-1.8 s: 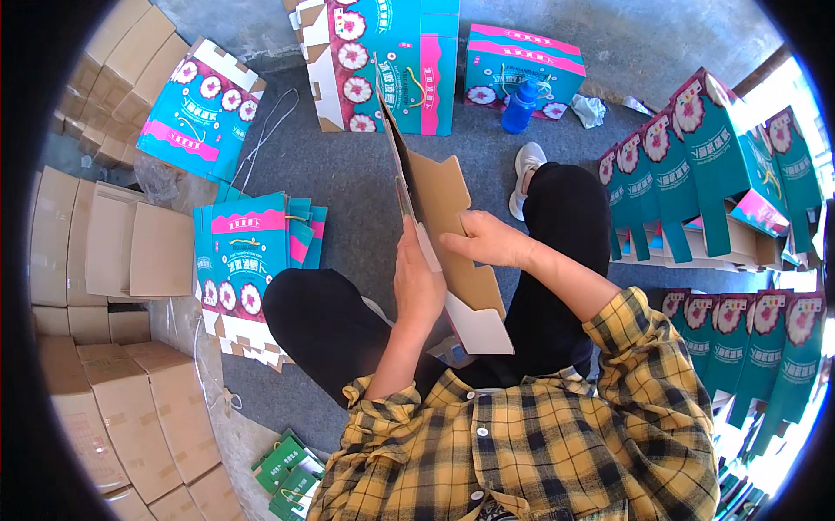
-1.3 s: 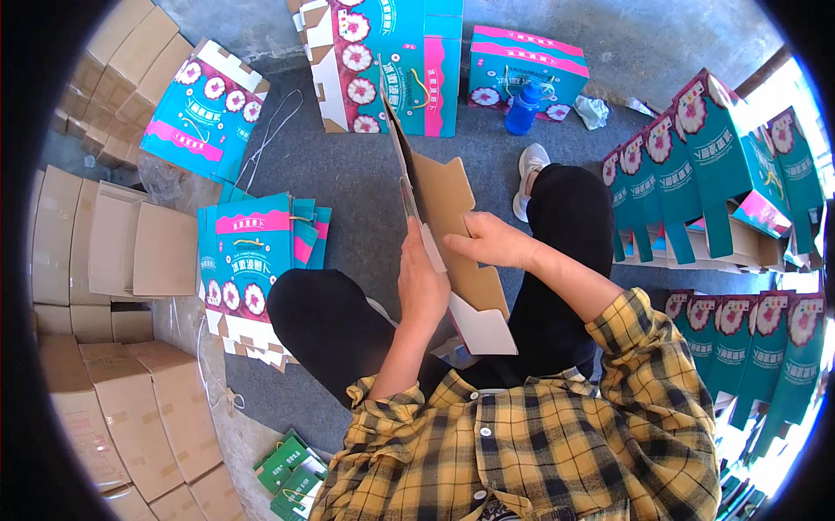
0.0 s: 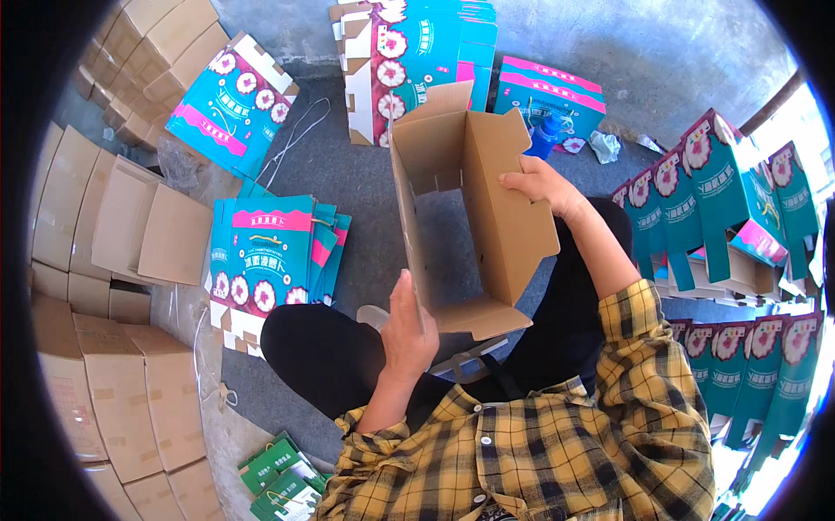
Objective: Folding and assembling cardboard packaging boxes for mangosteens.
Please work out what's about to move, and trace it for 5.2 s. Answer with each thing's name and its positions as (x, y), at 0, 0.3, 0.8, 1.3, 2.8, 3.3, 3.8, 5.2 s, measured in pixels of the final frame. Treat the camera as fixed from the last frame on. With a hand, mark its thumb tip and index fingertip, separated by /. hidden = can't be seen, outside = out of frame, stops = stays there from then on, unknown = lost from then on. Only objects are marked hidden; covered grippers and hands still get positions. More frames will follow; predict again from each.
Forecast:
teal and pink mangosteen box: (467, 215) (468, 221) (468, 218) (434, 225) (475, 201) (489, 205) (495, 215) (498, 225)
left hand: (421, 308)/(402, 266) (434, 297)/(419, 260) (433, 300)/(417, 260) (436, 313)/(398, 269) (460, 288)/(406, 240) (434, 271)/(426, 231) (441, 289)/(454, 249) (488, 300)/(481, 276)
right hand: (501, 177)/(492, 173) (493, 194)/(487, 193) (491, 196)/(485, 192) (465, 183)/(468, 183) (498, 176)/(492, 177) (515, 178)/(517, 182) (530, 145)/(533, 116) (501, 168)/(501, 132)

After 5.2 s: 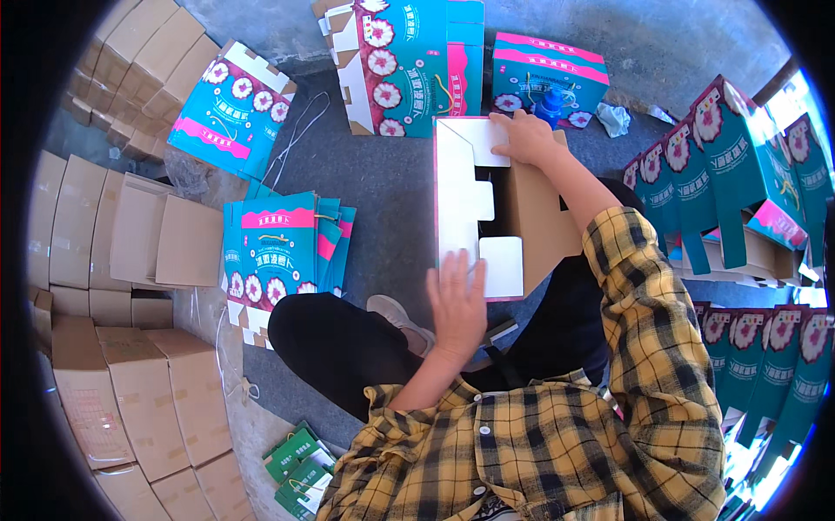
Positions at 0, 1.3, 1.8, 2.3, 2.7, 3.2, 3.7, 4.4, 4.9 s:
teal and pink mangosteen box: (493, 208) (430, 215) (435, 214) (436, 212) (436, 219) (454, 247) (416, 185) (459, 230) (454, 237)
left hand: (487, 287)/(477, 263) (415, 268)/(379, 247) (445, 276)/(425, 250) (445, 276)/(425, 248) (349, 266)/(365, 261) (356, 264)/(384, 257) (323, 270)/(340, 254) (367, 259)/(373, 247) (402, 257)/(396, 262)
right hand: (494, 149)/(492, 113) (495, 168)/(482, 143) (490, 209)/(460, 187) (481, 208)/(466, 183) (495, 116)/(499, 126) (496, 147)/(498, 175) (510, 127)/(498, 139) (520, 169)/(520, 172) (499, 198)/(511, 199)

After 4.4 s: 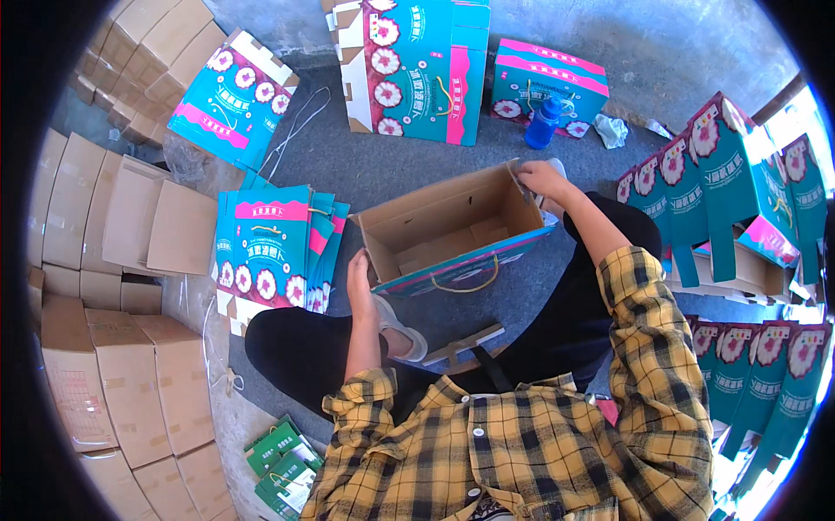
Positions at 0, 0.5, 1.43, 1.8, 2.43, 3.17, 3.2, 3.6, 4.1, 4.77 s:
teal and pink mangosteen box: (450, 232) (446, 238) (453, 238) (453, 237) (448, 247) (453, 245) (449, 246) (458, 244) (449, 239) (542, 134)
left hand: (357, 257)/(364, 245) (393, 256)/(386, 260) (384, 259)/(384, 258) (385, 261)/(384, 258) (369, 265)/(368, 258) (401, 278)/(374, 257) (399, 279)/(373, 258) (401, 276)/(382, 261) (392, 272)/(373, 259) (439, 211)/(402, 187)
right hand: (514, 174)/(514, 177) (492, 202)/(504, 203) (504, 168)/(511, 178) (503, 152)/(512, 159) (502, 221)/(486, 181) (527, 186)/(534, 186) (522, 191)/(530, 195) (508, 228)/(527, 216) (500, 209)/(519, 206) (667, 169)/(685, 141)

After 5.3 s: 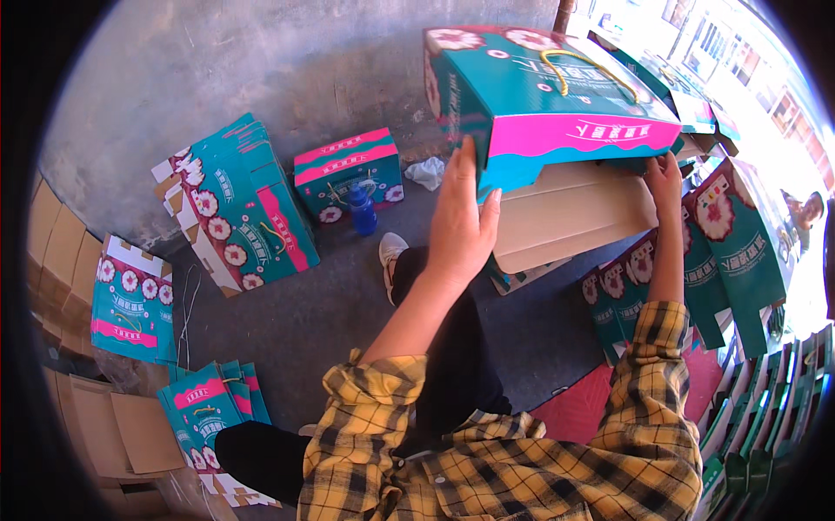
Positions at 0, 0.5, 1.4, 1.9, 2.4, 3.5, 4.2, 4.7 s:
teal and pink mangosteen box: (548, 130) (570, 111) (537, 85) stops
teal and pink mangosteen box: (205, 419) (205, 419) (205, 419) (205, 419) (205, 419) (211, 447) (157, 396) (319, 345)
left hand: (499, 188)/(468, 134) (539, 181)/(519, 122) (263, 418)/(227, 407) (278, 425)/(242, 413) (285, 454)/(290, 448) (253, 474)/(256, 467) (191, 442)/(193, 438) (366, 402)/(351, 383)
right hand: (648, 148)/(653, 144) (659, 136)/(684, 119) (578, 77)/(617, 37) unknown

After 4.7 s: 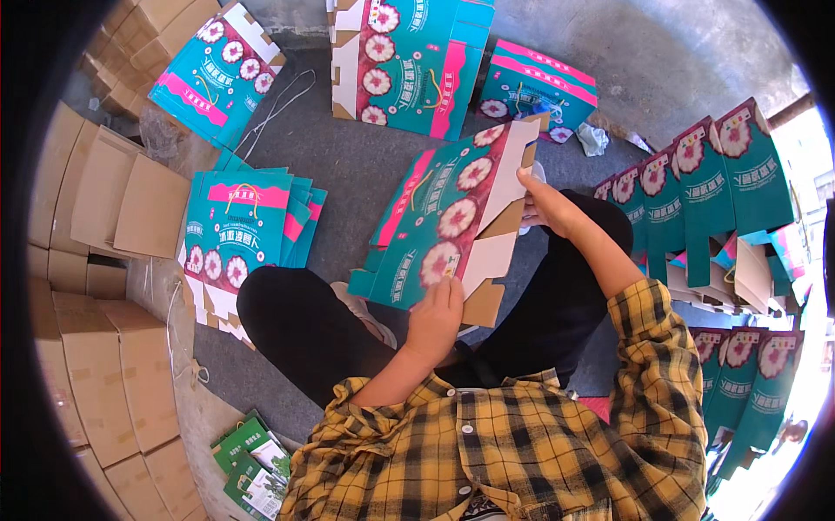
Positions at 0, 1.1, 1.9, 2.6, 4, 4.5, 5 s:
teal and pink mangosteen box: (450, 219) (403, 199) (455, 205) (474, 180) (457, 193) (464, 193) (464, 191)
left hand: (451, 302)/(453, 275) (299, 156)/(300, 135) (461, 224)/(403, 163) (415, 235)/(406, 182) (438, 268)/(439, 224) (420, 253)/(426, 218) (448, 258)/(431, 224)
right hand: (519, 170)/(505, 186) (537, 170)/(520, 178) (464, 158)/(459, 174) (508, 145)/(506, 149) (495, 113)/(475, 102) (482, 135)/(478, 113) (491, 127)/(485, 122)

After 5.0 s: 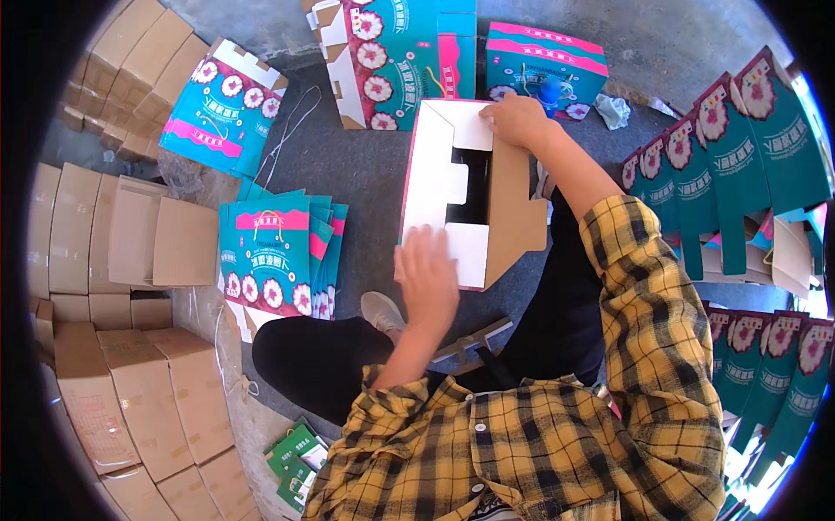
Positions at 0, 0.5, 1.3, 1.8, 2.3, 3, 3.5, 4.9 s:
teal and pink mangosteen box: (467, 195) (433, 205) (421, 212) (424, 214) (426, 217) (403, 162) (455, 221) (452, 229)
left hand: (462, 263)/(440, 233) (421, 279)/(423, 253) (418, 265)/(395, 237) (415, 265)/(394, 240) (331, 246)/(367, 240) (310, 246)/(329, 226) (359, 245)/(369, 237) (365, 250)/(371, 248)
right hand: (493, 119)/(487, 114) (502, 137)/(513, 141) (475, 208)/(450, 182) (474, 204)/(461, 182) (491, 119)/(490, 146) (523, 108)/(507, 127) (522, 166)/(521, 173) (511, 201)/(498, 159)

